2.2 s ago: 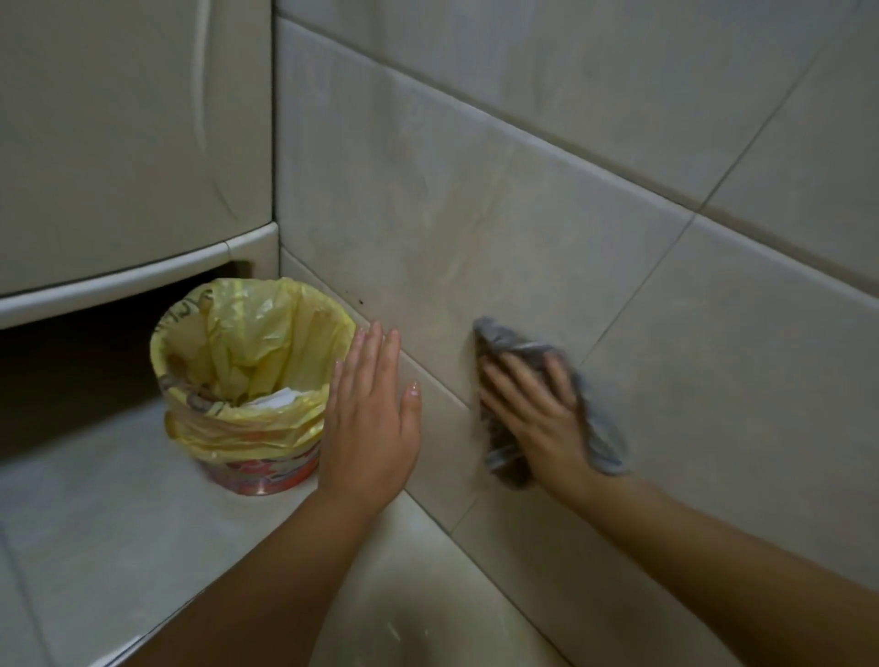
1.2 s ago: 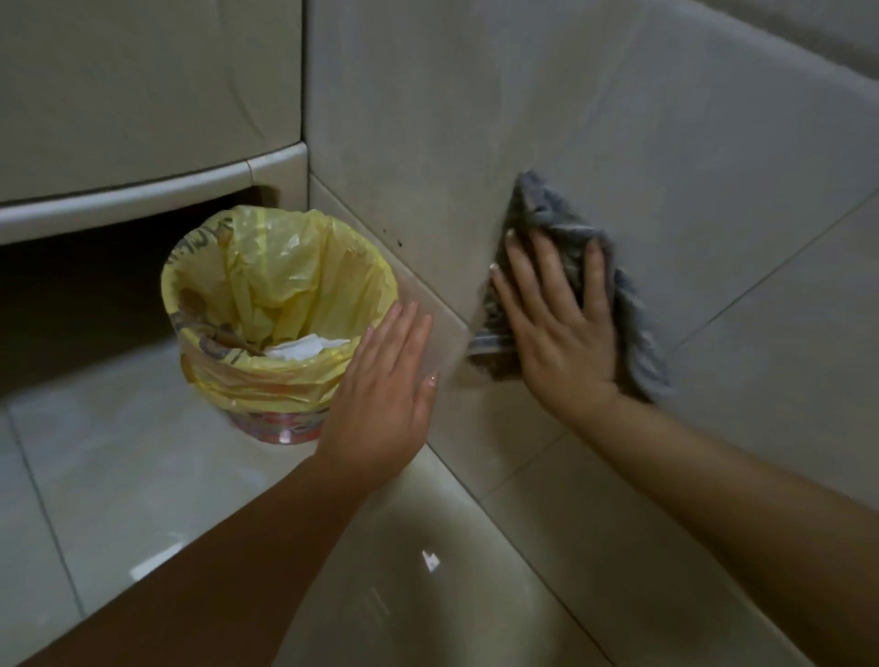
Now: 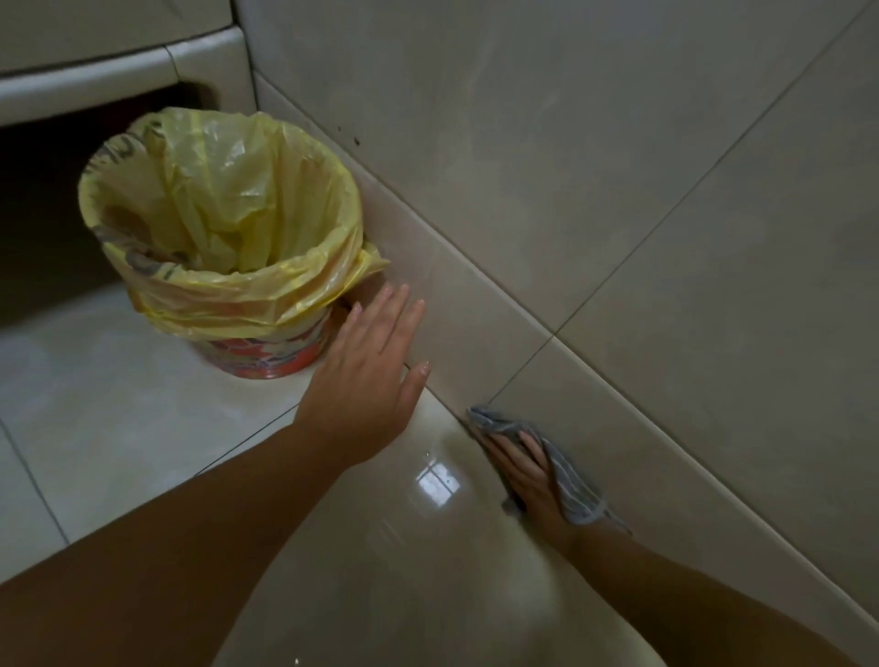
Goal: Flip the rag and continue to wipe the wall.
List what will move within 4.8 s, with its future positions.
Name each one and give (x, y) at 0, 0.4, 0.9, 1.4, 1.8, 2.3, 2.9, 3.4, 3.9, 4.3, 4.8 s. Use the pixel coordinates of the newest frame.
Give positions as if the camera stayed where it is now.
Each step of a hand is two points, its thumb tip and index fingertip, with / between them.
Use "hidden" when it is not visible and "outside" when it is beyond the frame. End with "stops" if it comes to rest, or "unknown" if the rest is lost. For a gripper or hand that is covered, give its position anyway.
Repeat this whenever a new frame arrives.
gray striped rag: (547, 465) (548, 375) (692, 539) (707, 567) (686, 457) (768, 550) (812, 652) (585, 506) outside outside outside
left hand: (420, 362)/(412, 303) (451, 375)/(442, 310) (488, 423)/(483, 351) (532, 457)/(529, 381) (570, 484)/(568, 406) (574, 489)/(574, 409) (593, 500)/(596, 424) (565, 512)/(573, 444) (646, 618)/(667, 541) (657, 660)/(678, 573) outside/(765, 601)
right hand: (521, 492)/(500, 427) (514, 405)/(493, 362) (647, 543)/(618, 491) (680, 563)/(650, 517) (656, 475)/(635, 425) (719, 561)/(697, 496) (760, 647)/(726, 586) (571, 520)/(551, 492) (803, 658)/(806, 597) outside/(816, 663) outside

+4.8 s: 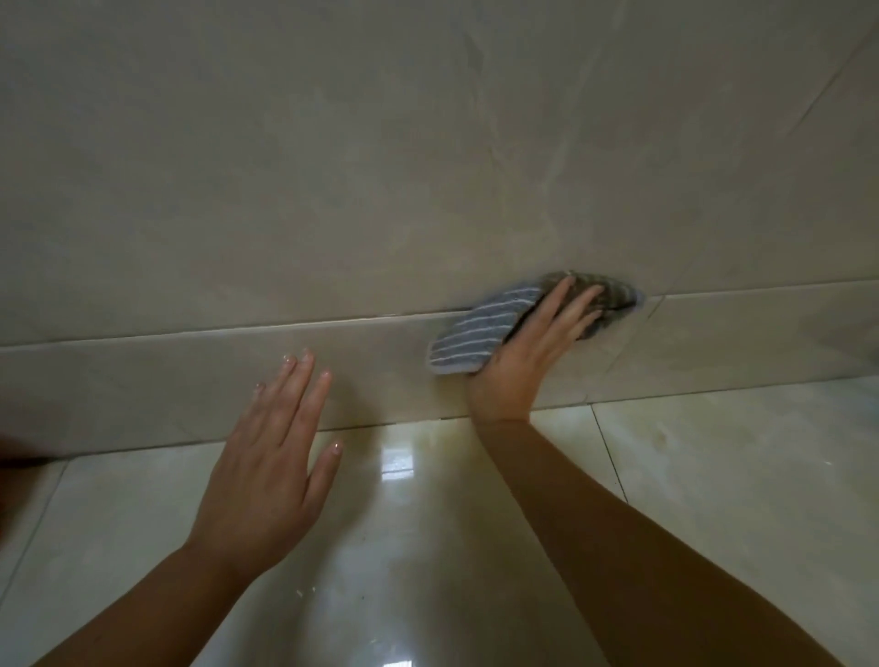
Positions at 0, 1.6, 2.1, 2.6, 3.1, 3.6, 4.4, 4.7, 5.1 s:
gray striped rag: (529, 316) hidden (425, 371) (485, 395) (563, 345) (646, 265) (733, 322) (728, 327) (741, 310)
left hand: (335, 438)/(322, 369) (331, 436)/(320, 366) (274, 449)/(258, 379) (338, 426)/(327, 361) (464, 403)/(457, 322) (676, 333)/(674, 219) (631, 361)/(652, 294) (632, 350)/(650, 280) (650, 350)/(672, 281)

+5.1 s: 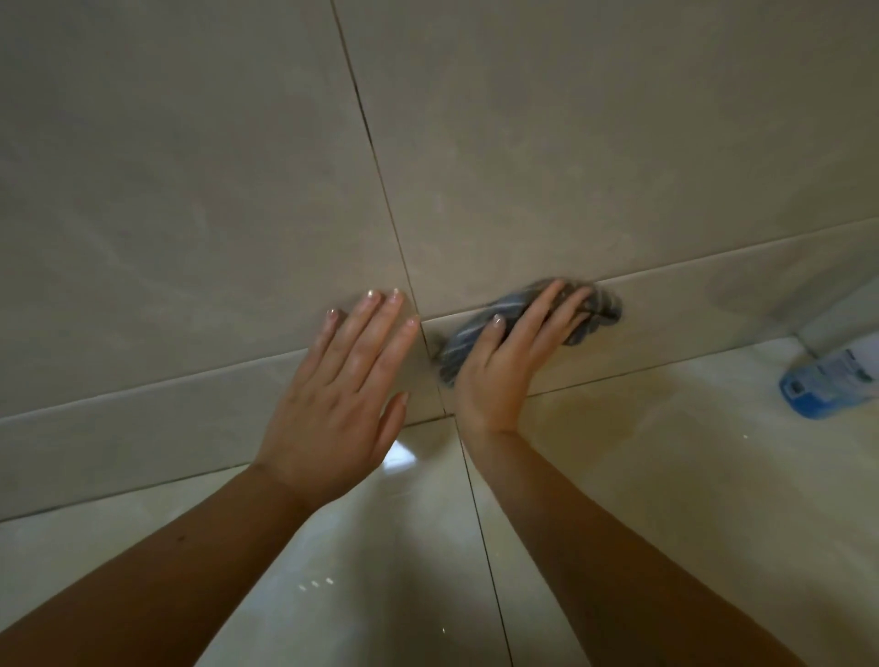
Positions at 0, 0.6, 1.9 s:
gray striped rag: (525, 319) (629, 291) (783, 253)
left hand: (401, 389)/(400, 312) (451, 390)/(461, 316) (595, 357)/(619, 289)
right hand: (505, 315)/(558, 285) (622, 278)/(669, 262) (804, 237)/(846, 222)

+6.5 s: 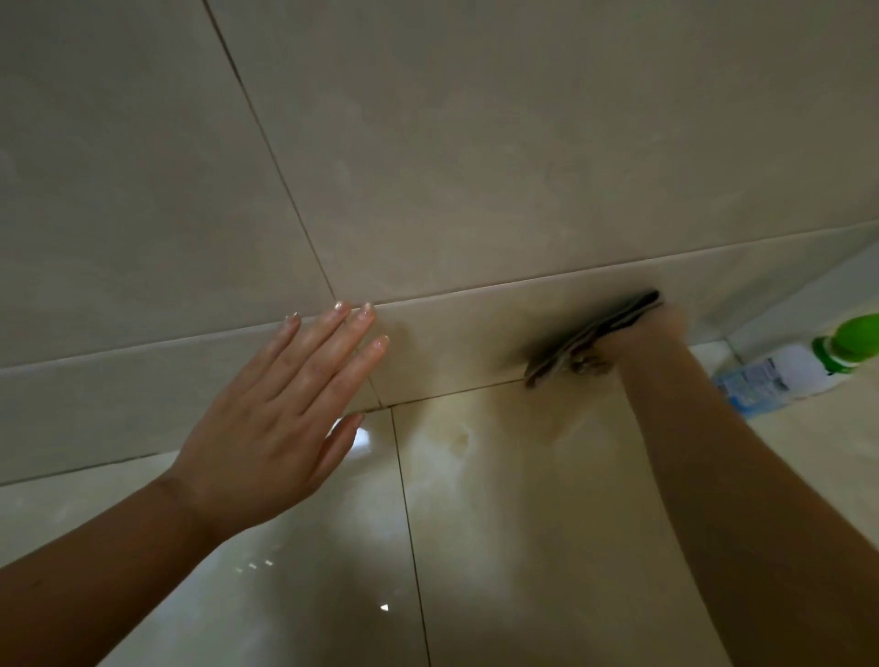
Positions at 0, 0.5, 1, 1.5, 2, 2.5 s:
gray striped rag: hidden hidden (352, 385) (445, 426) (596, 444) (727, 442)
left hand: (357, 400)/(366, 322) (329, 392)/(331, 314) (216, 449)/(217, 364) (361, 427)/(351, 368) (590, 411)/(601, 422) (616, 429)/(585, 424)

